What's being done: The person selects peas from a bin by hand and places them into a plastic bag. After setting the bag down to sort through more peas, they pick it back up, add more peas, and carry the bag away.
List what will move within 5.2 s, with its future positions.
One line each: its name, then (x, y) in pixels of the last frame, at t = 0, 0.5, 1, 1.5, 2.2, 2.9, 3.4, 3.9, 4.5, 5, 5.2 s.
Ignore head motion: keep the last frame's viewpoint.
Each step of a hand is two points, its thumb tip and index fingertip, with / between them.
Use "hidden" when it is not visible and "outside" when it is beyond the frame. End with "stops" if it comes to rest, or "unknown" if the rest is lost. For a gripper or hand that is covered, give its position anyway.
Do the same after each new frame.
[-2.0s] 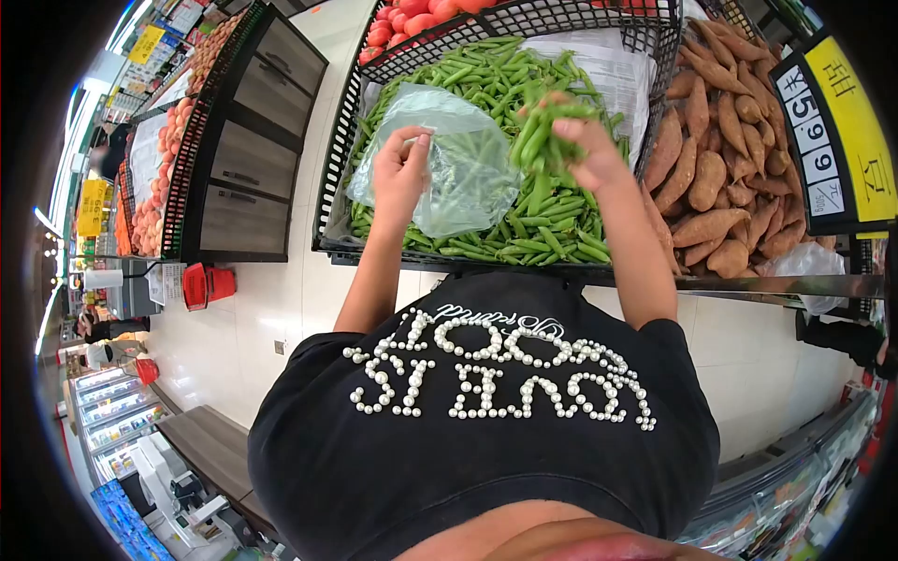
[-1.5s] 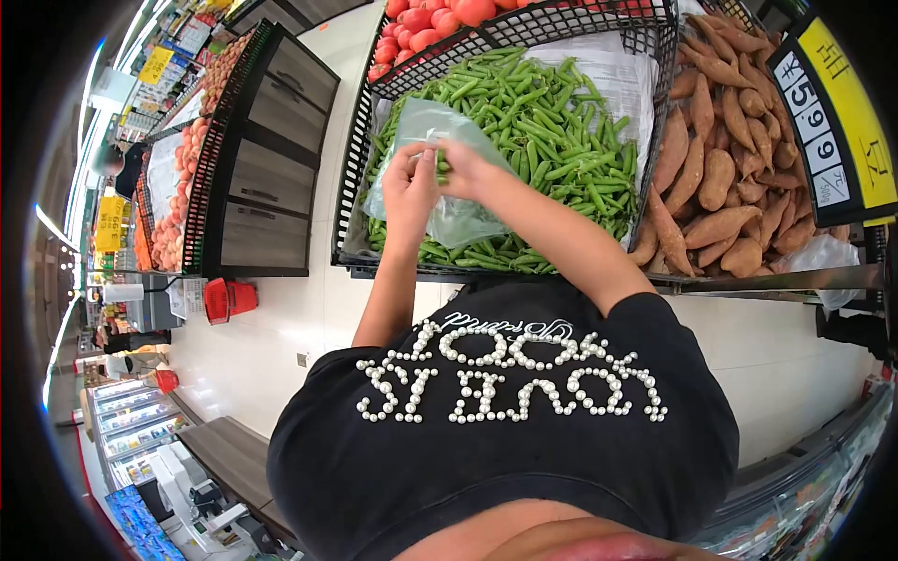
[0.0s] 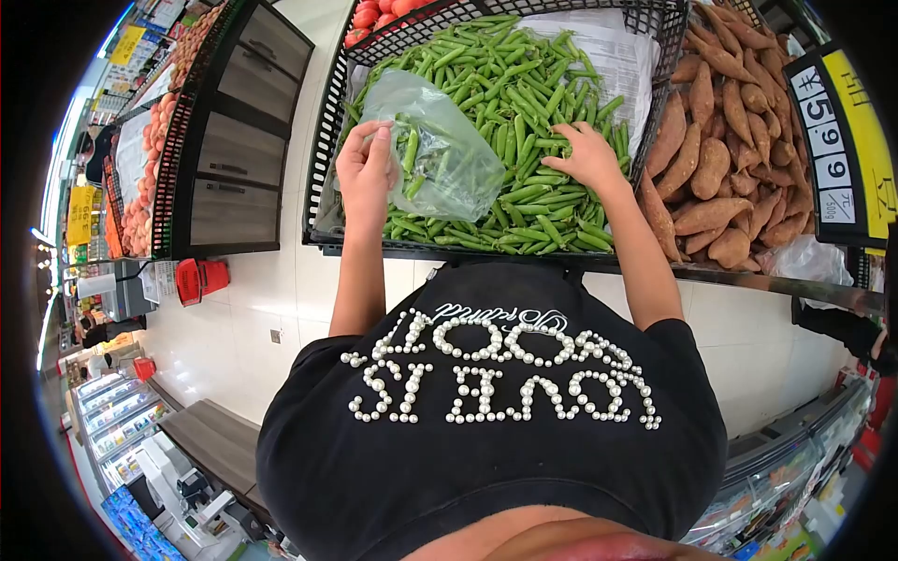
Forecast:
handful of green pea pods: hidden (570, 140) (592, 106) (502, 191) hidden hidden hidden hidden hidden hidden hidden
left hand: (383, 130)/(390, 125) (389, 131)/(395, 126) (400, 131)/(407, 127) (426, 136)/(433, 131) (390, 121)/(397, 116) (416, 153)/(389, 125) (385, 146)/(393, 141) (407, 140)/(415, 135) (398, 143)/(404, 138) stops
right hand: (549, 162)/(555, 129) (559, 148)/(569, 123) (597, 97)/(592, 77) (505, 161)/(476, 166) (395, 123)/(389, 119) (511, 184)/(533, 136) (522, 193)/(535, 149) (527, 190)/(532, 155) (528, 182)/(523, 150) (533, 178)/(526, 151) (537, 170)/(534, 141)

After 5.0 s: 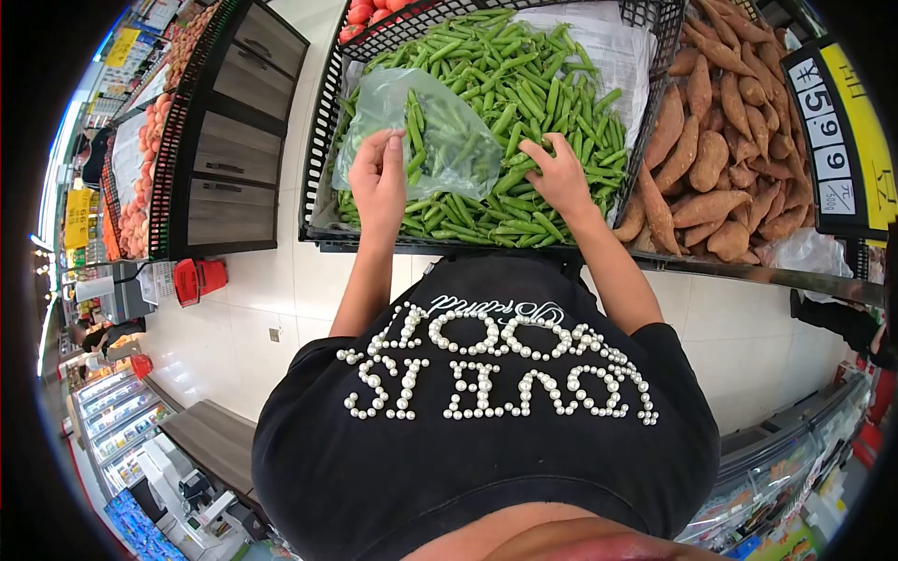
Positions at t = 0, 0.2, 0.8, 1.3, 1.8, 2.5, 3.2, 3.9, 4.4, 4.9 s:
handful of green pea pods: (540, 151) (543, 145) (550, 125) (557, 142) (427, 139) hidden hidden hidden hidden hidden
handful of green pea pods: hidden hidden hidden hidden hidden hidden hidden (534, 167) (557, 115) (494, 125)
left hand: (395, 139)/(403, 133) (396, 138)/(402, 132) (400, 134)/(406, 128) (397, 128)/(405, 122) (388, 127)/(397, 119) (363, 130)/(371, 125) (377, 131)/(384, 124) (374, 134)/(383, 127) (382, 132)/(389, 124) (385, 130)/(392, 123)
right hand: (530, 171)/(523, 144) (534, 163)/(531, 134) (525, 127)/(532, 102) (529, 151)/(537, 121) (420, 161)/(409, 122) (482, 175)/(481, 141) (520, 221)/(506, 172) (526, 199)/(516, 157) (540, 97)/(555, 72) (507, 79)/(500, 69)

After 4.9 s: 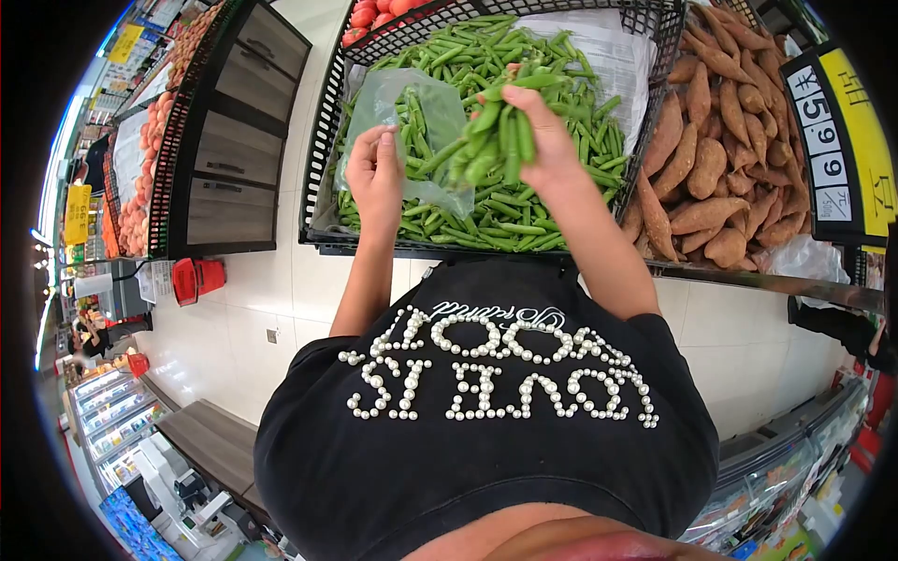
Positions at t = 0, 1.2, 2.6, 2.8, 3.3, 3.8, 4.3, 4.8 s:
single green pea pod: hidden hidden (538, 160) (554, 138) hidden hidden hidden hidden
right hand: (509, 86)/(502, 77) (536, 167)/(548, 153) (542, 155)/(544, 151) (579, 139)/(575, 135) (507, 158)/(519, 121) (482, 133)/(494, 86) (486, 155)/(498, 117) (495, 149)/(506, 120)

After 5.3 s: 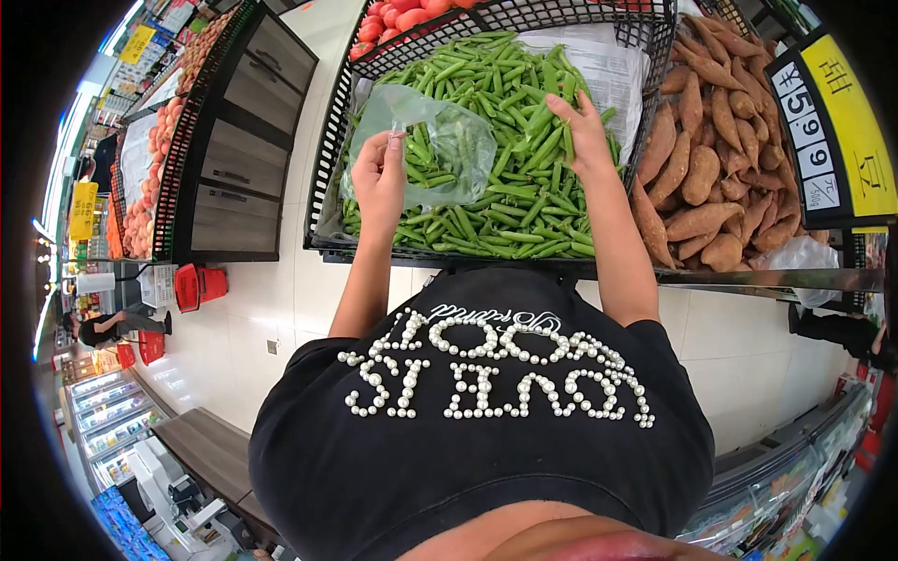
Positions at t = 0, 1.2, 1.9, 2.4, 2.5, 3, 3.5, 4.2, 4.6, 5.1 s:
clear plastic bag: (427, 146) (421, 142) (303, 117) (259, 120) (290, 119) (340, 148) stops
left hand: (396, 140)/(403, 134) (360, 136)/(369, 130) (223, 124)/(235, 112) (182, 134)/(190, 119) (193, 131)/(201, 112) (295, 184)/(285, 172) (313, 194)/(312, 198) (308, 188)/(303, 184) (312, 189)/(306, 181) (277, 163)/(283, 148)
right hand: (552, 97)/(550, 90) (471, 134)/(489, 122) (374, 65)/(376, 92) (319, 19)/(322, 42) (367, 28)/(370, 51) (440, 234)/(446, 192) (448, 235)/(442, 197) (444, 237)/(439, 200) (443, 236)/(438, 193) (455, 226)/(452, 195)

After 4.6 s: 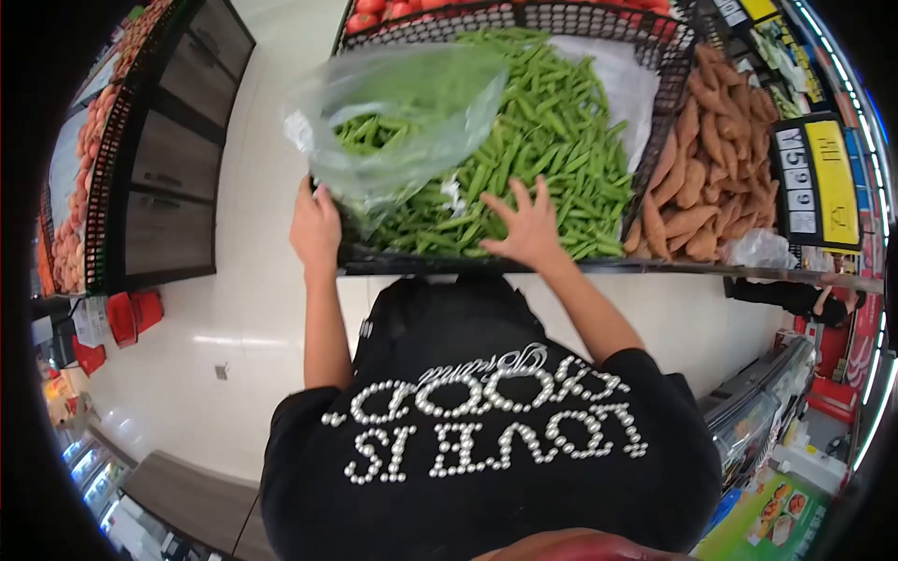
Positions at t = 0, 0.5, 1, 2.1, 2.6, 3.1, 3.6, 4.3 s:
clear plastic bag: (396, 129) (396, 129) (396, 129) (385, 124) (383, 159) (387, 152) (389, 148) (399, 149)
handful of green pea pods: hidden (508, 211) (562, 172) (366, 147) hidden hidden hidden hidden
handful of green pea pods: hidden hidden hidden hidden hidden hidden (507, 136) (555, 86)
left hand: (323, 188)/(309, 178) (286, 152)/(288, 132) (267, 153)/(260, 127) (302, 112)/(299, 101) (293, 170)/(292, 165) (303, 164)/(297, 148) (305, 162)/(290, 140) (318, 143)/(305, 114)
right hand: (490, 243)/(488, 197) (498, 231)/(496, 199) (552, 168)/(567, 153) (368, 162)/(353, 149) (503, 118)/(510, 101) (476, 138)/(489, 99) (473, 154)/(490, 115) (538, 90)/(575, 71)

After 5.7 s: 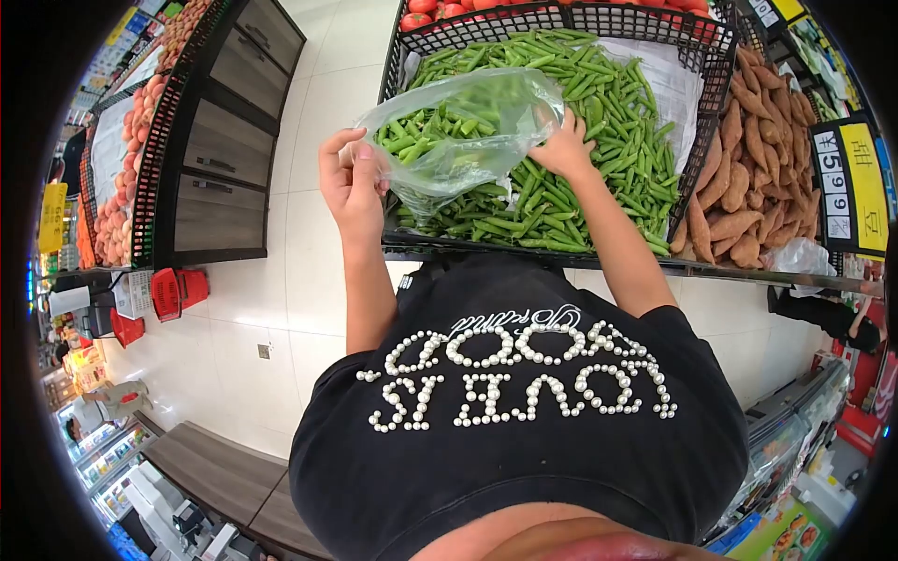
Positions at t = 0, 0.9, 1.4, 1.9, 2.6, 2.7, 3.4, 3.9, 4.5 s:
handful of green pea pods: hidden (548, 141) (631, 60) (454, 83) hidden hidden hidden hidden hidden
left hand: (365, 146)/(361, 131) (370, 147)/(363, 131) (378, 133)/(377, 116) (373, 101)/(359, 79) (364, 151)/(351, 126) (361, 161)/(349, 134) (301, 240)/(302, 229) (376, 325)/(376, 320) (419, 283)/(418, 274)
right hand: (521, 146)/(546, 109) (535, 154)/(541, 121) (606, 69)/(633, 52) (445, 109)/(450, 67) (513, 117)/(515, 110) (522, 125)/(522, 122) (519, 222)/(521, 217) (513, 233)/(525, 243) (571, 215)/(581, 199)

